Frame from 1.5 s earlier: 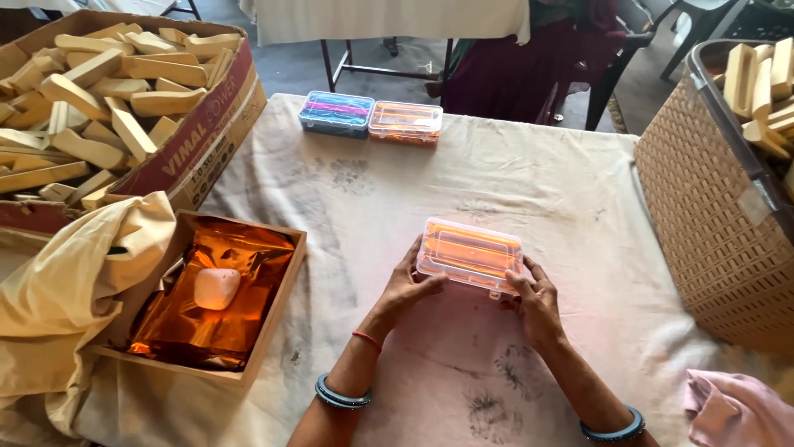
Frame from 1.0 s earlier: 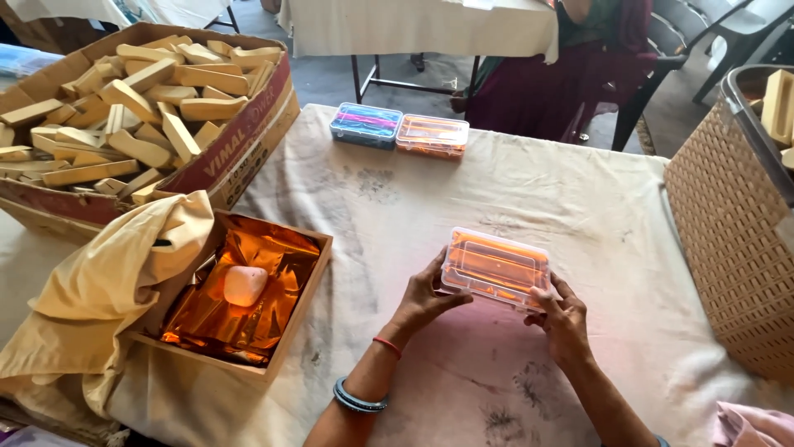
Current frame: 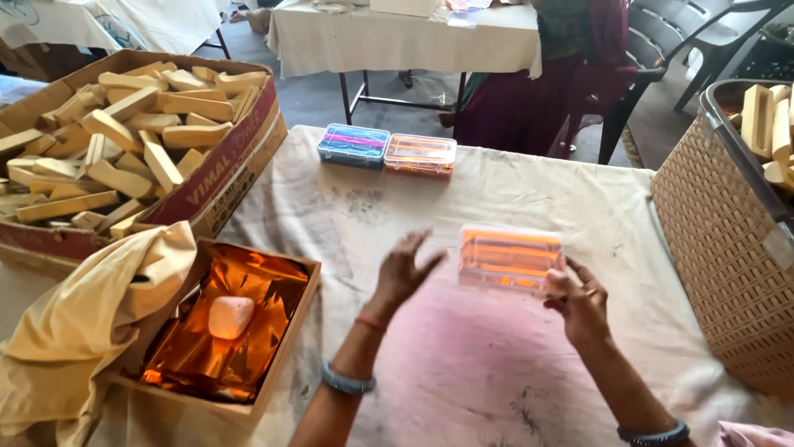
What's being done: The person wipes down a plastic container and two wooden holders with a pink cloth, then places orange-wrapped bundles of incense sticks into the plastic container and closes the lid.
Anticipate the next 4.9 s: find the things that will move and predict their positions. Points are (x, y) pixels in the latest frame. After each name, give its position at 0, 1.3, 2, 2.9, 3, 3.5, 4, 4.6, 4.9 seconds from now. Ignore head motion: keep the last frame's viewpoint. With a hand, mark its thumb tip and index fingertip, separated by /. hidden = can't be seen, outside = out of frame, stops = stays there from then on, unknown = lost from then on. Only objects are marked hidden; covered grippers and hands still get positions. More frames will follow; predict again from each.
clear plastic container of orange bundles: (510, 261) (514, 210) (514, 202) (482, 150) (482, 151) (479, 149) (476, 149) (475, 145) (473, 140)
left hand: (445, 258)/(431, 230) (434, 162)/(435, 166) (450, 211)/(441, 180) (443, 238)/(437, 218) stops
right hand: (555, 275)/(561, 256) (548, 232)/(559, 218) (549, 220)/(556, 210) (514, 158)/(517, 156) (515, 158)/(516, 157) (512, 157)/(513, 155) (503, 163)/(515, 149) (491, 170)/(513, 152) (468, 166)/(489, 142)

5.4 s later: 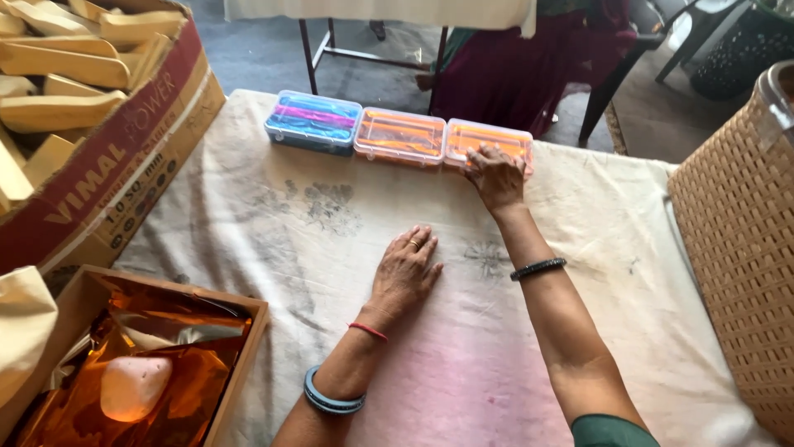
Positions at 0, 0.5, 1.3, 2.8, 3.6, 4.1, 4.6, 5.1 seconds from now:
clear plastic container of orange bundles: (489, 147) (489, 144) (509, 166) stops
slotted wooden holder: hidden hidden hidden outside (477, 405) (486, 419) (479, 422) (487, 416)
slotted wooden holder: hidden hidden hidden hidden hidden outside (605, 386) (619, 387)
left hand: (440, 264)/(433, 235) (441, 261)/(435, 232) outside/(531, 434) (527, 415)/(532, 401) (471, 362)/(502, 385) (481, 373)/(507, 391) (471, 375)/(496, 391) (480, 372)/(506, 390)
right hand: (461, 170)/(470, 152) (460, 175)/(472, 146) outside outside (771, 390)/(785, 368) outside outside outside

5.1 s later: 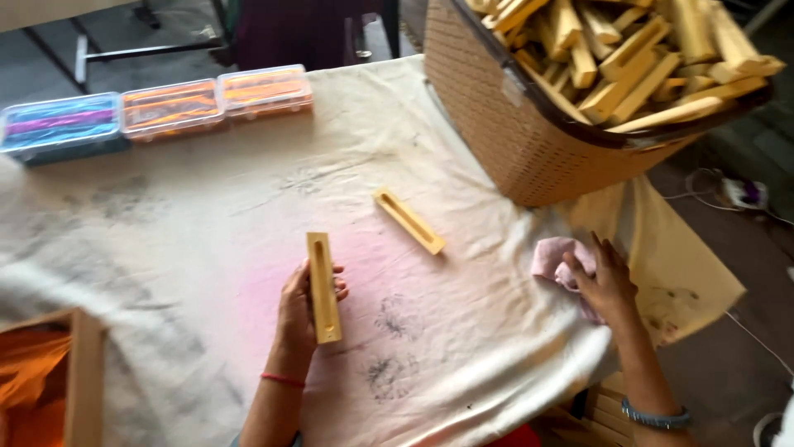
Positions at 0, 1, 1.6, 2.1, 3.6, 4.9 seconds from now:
pink cloth: (564, 267) outside (194, 399) (139, 430) (162, 415) outside
slotted wooden holder: (323, 287) (317, 282) (318, 278) (314, 283) (337, 296) (318, 266)
left hand: (302, 260)/(330, 264) (294, 262)/(314, 252) (304, 263)/(309, 240) (305, 261)/(309, 238) (331, 270)/(348, 253) (303, 269)/(338, 245)
right hand: (564, 259)/(589, 233) (319, 328)/(317, 313) (328, 306)/(330, 292) (324, 314)/(316, 299) (340, 279)/(349, 265) (322, 313)/(306, 285)

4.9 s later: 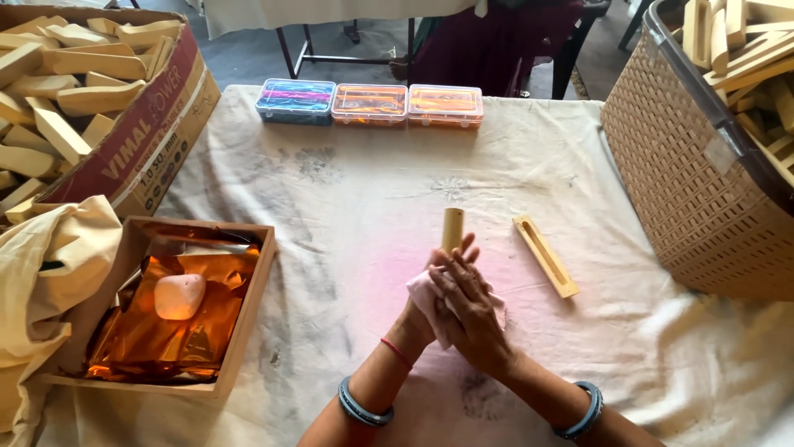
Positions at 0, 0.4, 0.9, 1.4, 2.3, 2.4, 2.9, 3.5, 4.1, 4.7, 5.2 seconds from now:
pink cloth: (434, 300) (489, 254) (463, 280) (473, 263) (497, 264) (501, 265) (477, 274) (471, 273) (532, 284) (459, 261) (450, 291)
slotted wooden holder: (449, 255) (481, 297) (449, 258) (464, 293) (472, 292) (474, 289) (457, 275) (452, 265) (377, 252) stops
slotted wooden holder: (546, 256) (546, 256) (546, 256) (546, 256) (546, 256) (546, 256) (546, 256) (546, 256) (537, 255) (430, 267) (436, 265)
left hand: (436, 252)/(471, 242) (483, 285)/(499, 276) (419, 251)/(462, 250) (456, 268)/(485, 274) (486, 292)/(493, 280) (493, 299)/(491, 277) (452, 256)/(469, 270) (453, 259)/(467, 256) (426, 249)/(410, 220) (414, 242)/(442, 235) (433, 246)/(437, 221)
right hand: (442, 296)/(436, 266) (496, 250)/(504, 226) (449, 284)/(443, 257) (475, 259)/(474, 243) (492, 249)/(502, 230) (503, 243)/(502, 239) (474, 258)/(474, 251) (468, 251)/(471, 251) (528, 274)/(544, 248) (457, 237)/(462, 224) (443, 271)/(443, 258)

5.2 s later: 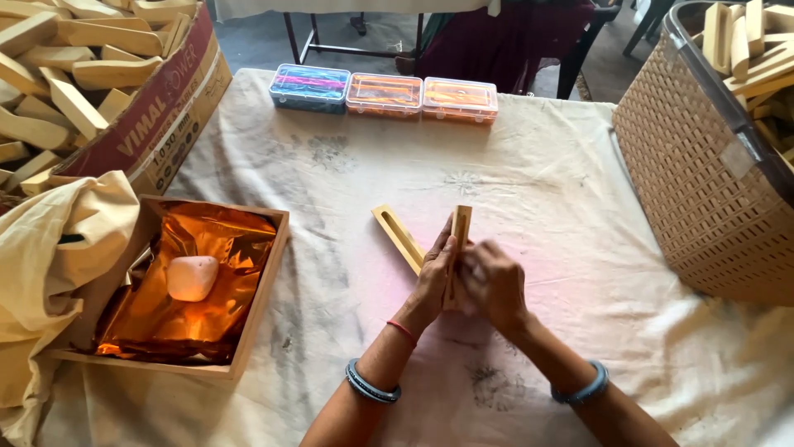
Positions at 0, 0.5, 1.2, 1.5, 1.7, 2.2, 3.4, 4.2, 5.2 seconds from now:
pink cloth: (469, 283) (469, 280) (485, 278) (451, 241) (463, 245) (503, 290) (431, 231) (497, 176) (471, 253)
slotted wooden holder: (457, 257) (455, 253) (443, 259) (453, 280) (454, 276) (434, 252) (439, 208) (479, 240) (464, 271)
left hand: (452, 239)/(456, 215) (454, 237)/(455, 210) (430, 234)/(448, 226) (442, 238)/(477, 225) (438, 236)/(462, 221) (415, 224)/(437, 208) (417, 232)/(448, 214) (454, 237)/(471, 264) (451, 239)/(482, 235)
right hand: (463, 263)/(462, 250) (464, 252)/(465, 244) (480, 275)/(473, 263) (457, 246)/(455, 216) (449, 229)/(453, 197) (511, 270)/(501, 238) (429, 241)/(420, 214) (492, 172)/(489, 176) (464, 253)/(467, 243)

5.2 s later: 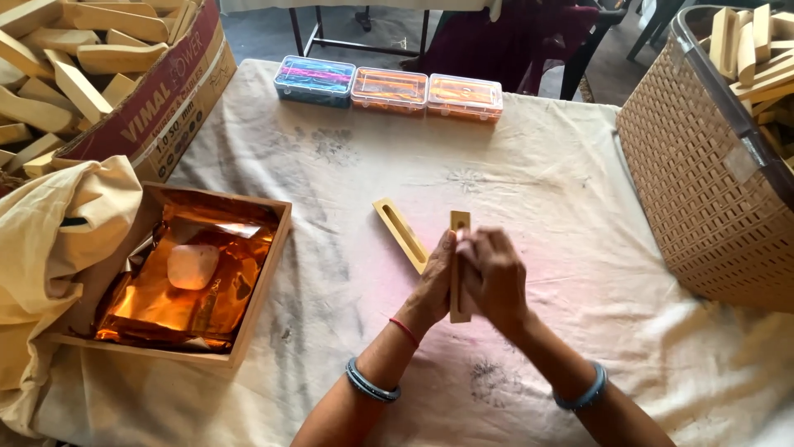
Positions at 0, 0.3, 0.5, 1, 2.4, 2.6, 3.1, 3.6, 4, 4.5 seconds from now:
pink cloth: (468, 248) (468, 244) (462, 304) (488, 264) (612, 258) (614, 241) (484, 240) (491, 265) (486, 255) (485, 260)
slotted wooden holder: (402, 235) (402, 235) (402, 235) (402, 235) (404, 225) (448, 232) (469, 246) (482, 242) (482, 246) (485, 251)
slotted wooden holder: (460, 266) (459, 254) (453, 249) (463, 256) (582, 250) stops
left hand: (448, 234)/(479, 231) (450, 232)/(462, 215) (444, 228)/(460, 220) (458, 229)/(477, 229) (442, 246)/(406, 204) (434, 254)/(424, 204) (445, 247)/(447, 236) (467, 262)/(467, 237) (468, 266)/(464, 243) (471, 271)/(463, 246)
right hand: (461, 248)/(464, 238) (462, 244)/(465, 223) (459, 283)/(461, 273) (480, 243)/(476, 232) (622, 216)/(630, 231) (619, 215)/(625, 217) (479, 247)/(473, 231) (486, 252)/(481, 235) (486, 260)/(478, 254) (486, 262)/(475, 256)

